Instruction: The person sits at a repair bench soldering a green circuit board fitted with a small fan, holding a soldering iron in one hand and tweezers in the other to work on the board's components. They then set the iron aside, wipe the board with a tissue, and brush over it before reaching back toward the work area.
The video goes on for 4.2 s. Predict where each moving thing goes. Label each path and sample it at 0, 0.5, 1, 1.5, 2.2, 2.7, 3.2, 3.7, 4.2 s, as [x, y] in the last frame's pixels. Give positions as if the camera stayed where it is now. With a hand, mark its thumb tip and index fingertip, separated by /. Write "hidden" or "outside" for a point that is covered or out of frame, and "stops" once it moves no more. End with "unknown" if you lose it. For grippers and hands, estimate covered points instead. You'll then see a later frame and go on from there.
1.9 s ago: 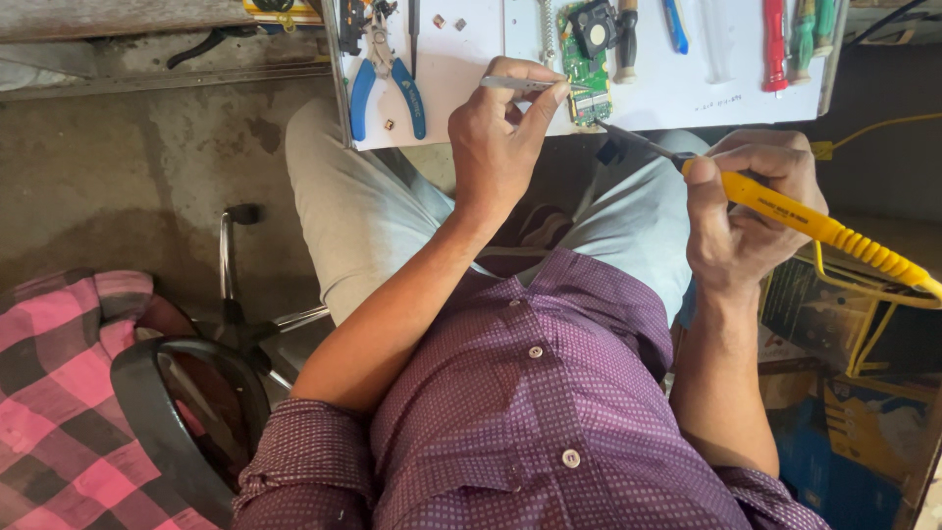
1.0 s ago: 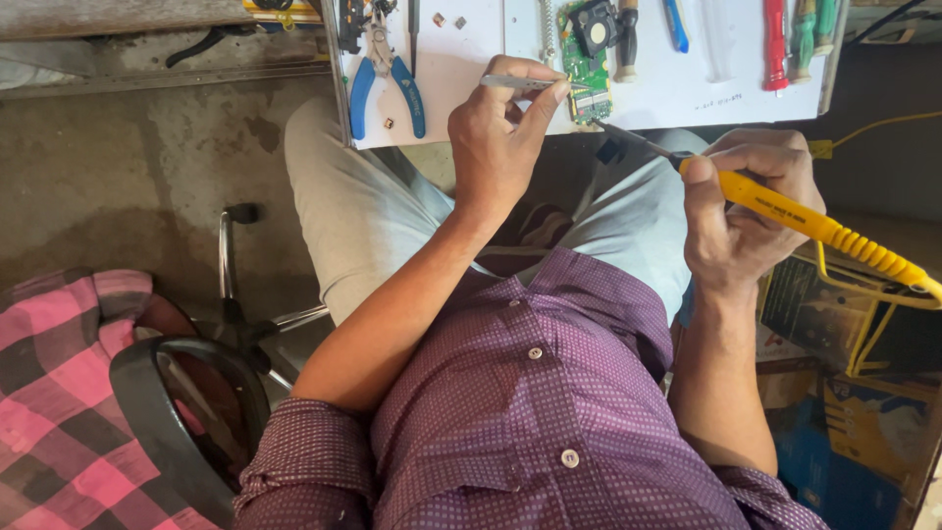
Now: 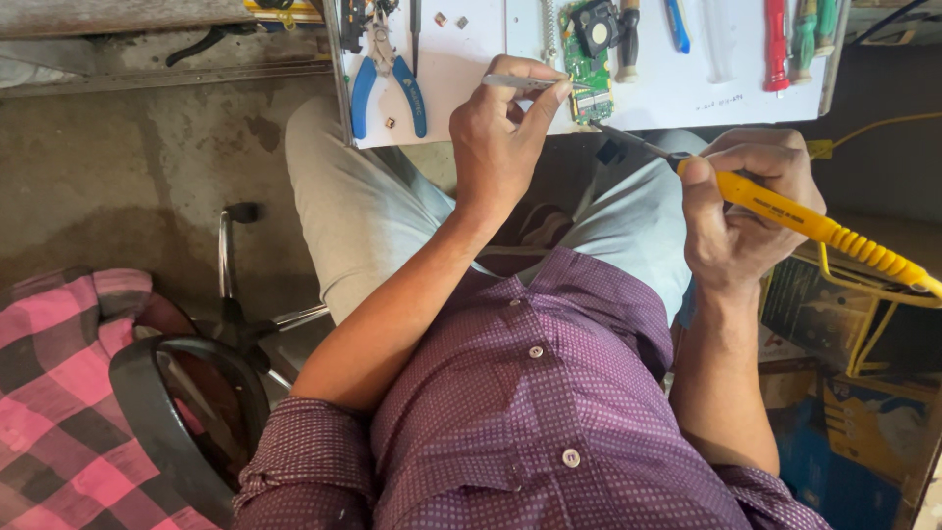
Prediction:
yellow soldering iron: [767, 205] [777, 215] [769, 213] [766, 214] [766, 212] [787, 221] [793, 228] stops
metal tweezers: [534, 84] [534, 83] [535, 83] [534, 83] [536, 83] [547, 79] [559, 86] stops
left hand: [564, 86]/[547, 77] [564, 84]/[547, 75] [564, 85]/[549, 76] [564, 86]/[549, 77] [565, 84]/[550, 75] [582, 78]/[566, 72] [590, 88]/[574, 79] stops
right hand: [688, 157]/[722, 163] [703, 163]/[735, 178] [693, 163]/[726, 172] [690, 163]/[723, 175] [691, 163]/[724, 169] [718, 170]/[749, 173] [725, 177]/[752, 182] stops

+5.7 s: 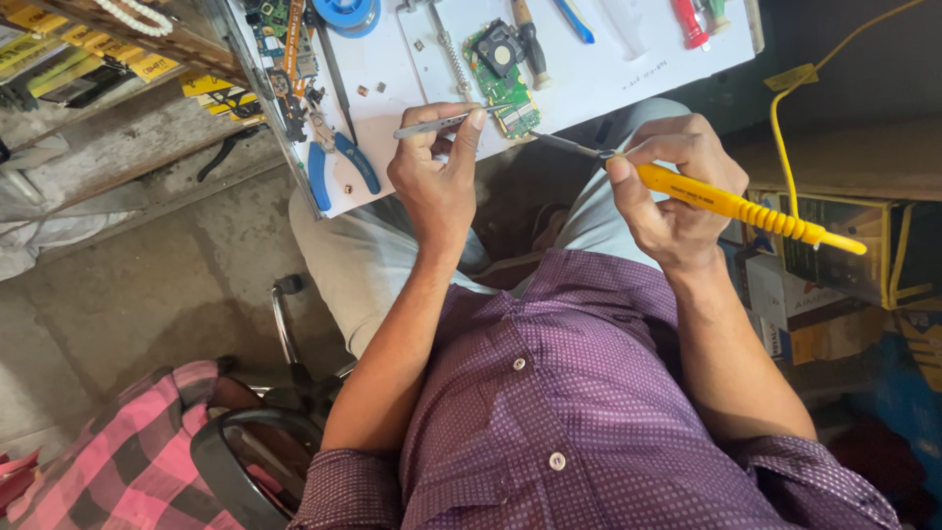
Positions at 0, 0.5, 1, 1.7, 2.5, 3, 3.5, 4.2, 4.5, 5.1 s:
yellow soldering iron: [692, 191] [690, 194] [691, 194] [683, 194] [684, 189] [683, 185] [682, 185] [677, 184] stops
right hand: [609, 157]/[637, 155] [609, 160]/[633, 158] [610, 159]/[637, 156] [602, 160]/[627, 155] [603, 156]/[630, 151] [601, 151]/[626, 149] [598, 153]/[623, 148] [594, 155]/[617, 148] stops

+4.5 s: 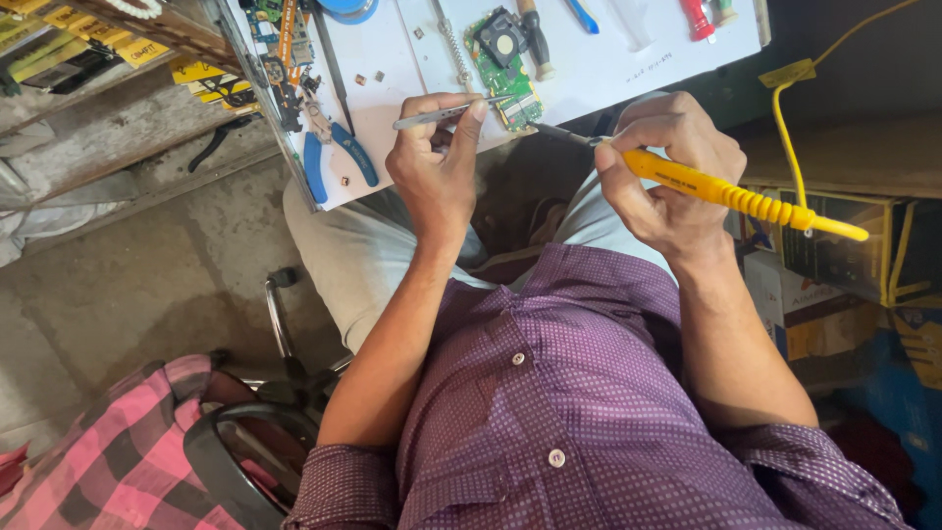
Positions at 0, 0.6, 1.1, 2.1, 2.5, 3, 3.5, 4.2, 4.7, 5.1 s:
yellow soldering iron: [686, 178] [682, 180] [681, 180] [680, 179] [680, 179] [678, 178] [693, 190] [690, 182] [688, 179] [704, 189]

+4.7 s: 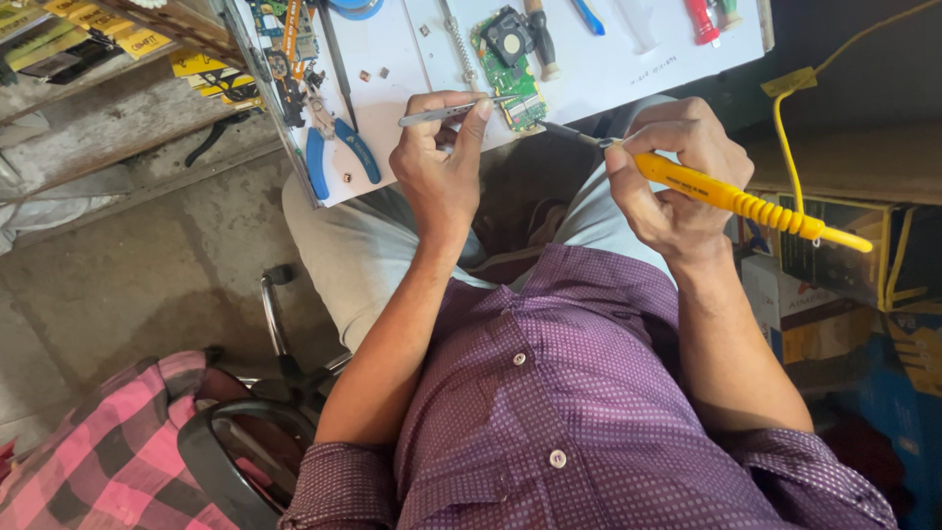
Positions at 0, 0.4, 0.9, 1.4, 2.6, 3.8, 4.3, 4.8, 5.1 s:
yellow soldering iron: [695, 184] [711, 194] [701, 188] [700, 186] [699, 184] [682, 220] stops
right hand: [612, 149]/[634, 145] [622, 150]/[645, 147] [617, 148]/[647, 146] [615, 148]/[642, 144] [616, 147]/[643, 145] [618, 177]/[643, 179] stops

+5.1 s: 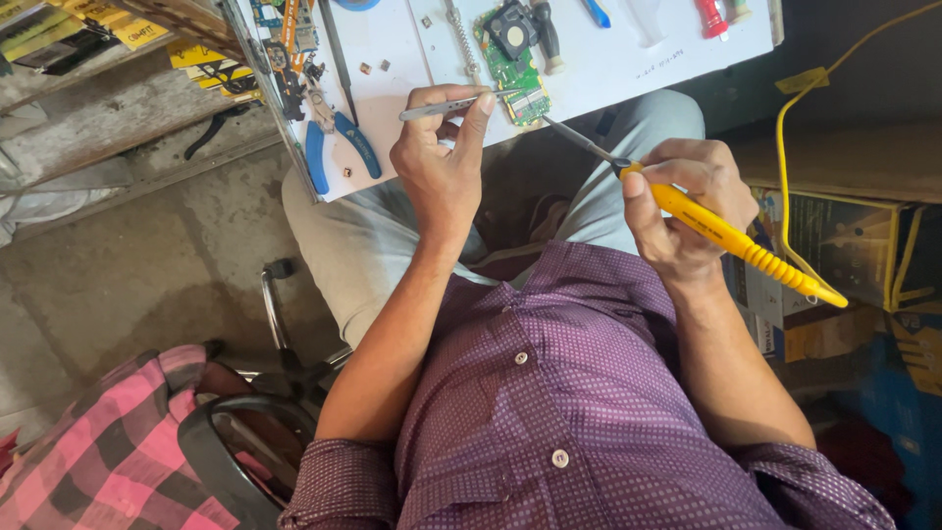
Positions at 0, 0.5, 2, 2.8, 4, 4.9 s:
yellow soldering iron: [693, 213] [693, 211] [698, 204] [696, 199] [698, 196] [722, 197]
right hand: [625, 168]/[654, 170] [625, 162]/[654, 164] [629, 158]/[657, 159] [626, 153]/[655, 154] [623, 149]/[653, 150] [650, 157]/[680, 157]

